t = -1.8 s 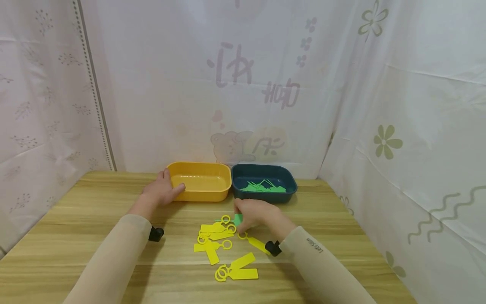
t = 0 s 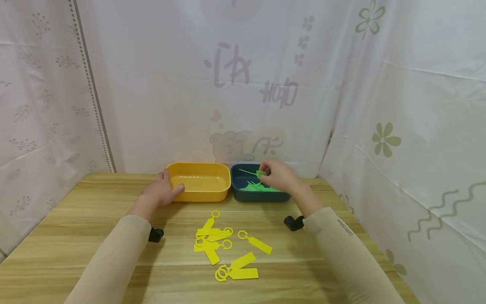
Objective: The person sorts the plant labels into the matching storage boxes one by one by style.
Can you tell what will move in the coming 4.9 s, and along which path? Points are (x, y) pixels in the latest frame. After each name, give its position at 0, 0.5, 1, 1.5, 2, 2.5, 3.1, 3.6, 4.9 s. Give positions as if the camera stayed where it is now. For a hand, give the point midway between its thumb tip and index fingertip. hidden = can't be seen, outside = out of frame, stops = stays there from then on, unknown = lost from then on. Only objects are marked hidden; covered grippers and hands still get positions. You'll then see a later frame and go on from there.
green plant label: (259, 174) (270, 174) hidden hidden hidden hidden hidden hidden hidden
left hand: (183, 177) (182, 177) (183, 177) (183, 177) (183, 177) (184, 177) (184, 176) (191, 168) (253, 269)
right hand: (269, 176) (280, 176) (281, 176) (286, 171) (290, 177) stops

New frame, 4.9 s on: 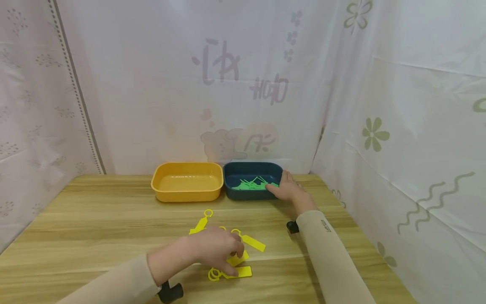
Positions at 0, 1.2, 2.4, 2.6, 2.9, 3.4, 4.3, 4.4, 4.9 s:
pair of yellow ring plant labels: (237, 269) (246, 261) (225, 194) (223, 191) (221, 188) (216, 167) hidden hidden hidden
left hand: (245, 267) (245, 264) (229, 200) (228, 197) (226, 192) (221, 172) (201, 153) (200, 155) (204, 168)

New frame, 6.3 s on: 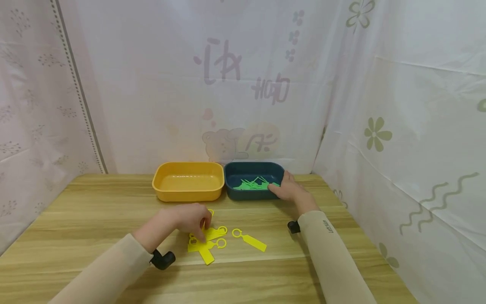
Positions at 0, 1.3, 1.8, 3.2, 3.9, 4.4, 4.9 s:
yellow ring plant label: (210, 231) (212, 227) (218, 218) (196, 164) (191, 185) stops
left hand: (214, 236) (215, 229) (220, 219) (200, 169) (193, 169) (195, 174) (207, 187)

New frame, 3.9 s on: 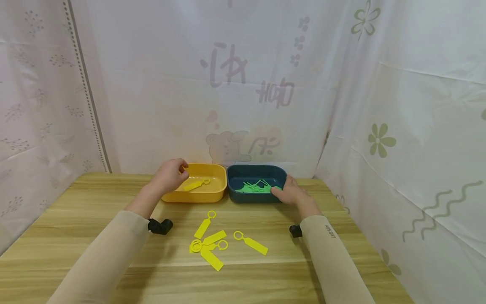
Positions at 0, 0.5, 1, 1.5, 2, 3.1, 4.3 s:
yellow ring plant label: (215, 237) (215, 237) (215, 237) (215, 237) (216, 237) (219, 232) (225, 198)
left hand: (196, 171) (198, 175) (210, 189) (216, 214) (216, 236) (218, 234) (226, 204)

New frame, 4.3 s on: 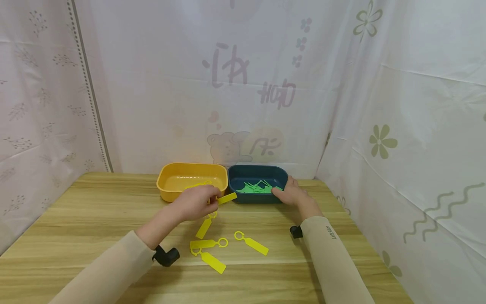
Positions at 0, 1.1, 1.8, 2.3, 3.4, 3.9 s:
yellow ring plant label: (226, 198) (210, 168) (190, 183) stops
left hand: (227, 204) (213, 174) (193, 170) (193, 174) (223, 203) (221, 226)

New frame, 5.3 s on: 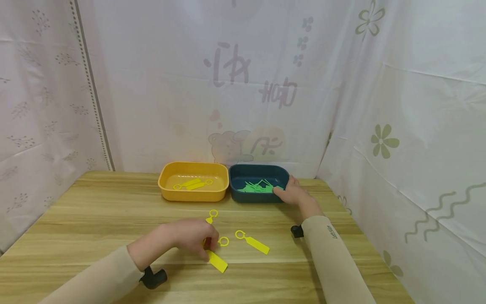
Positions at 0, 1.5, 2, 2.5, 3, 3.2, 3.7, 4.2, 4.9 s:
yellow ring plant label: (217, 262) (212, 183) (200, 168) (188, 163) (179, 184) stops
left hand: (217, 256) (213, 190) (202, 175) (191, 169) (190, 172) (193, 174) (214, 188) (240, 212) (261, 239)

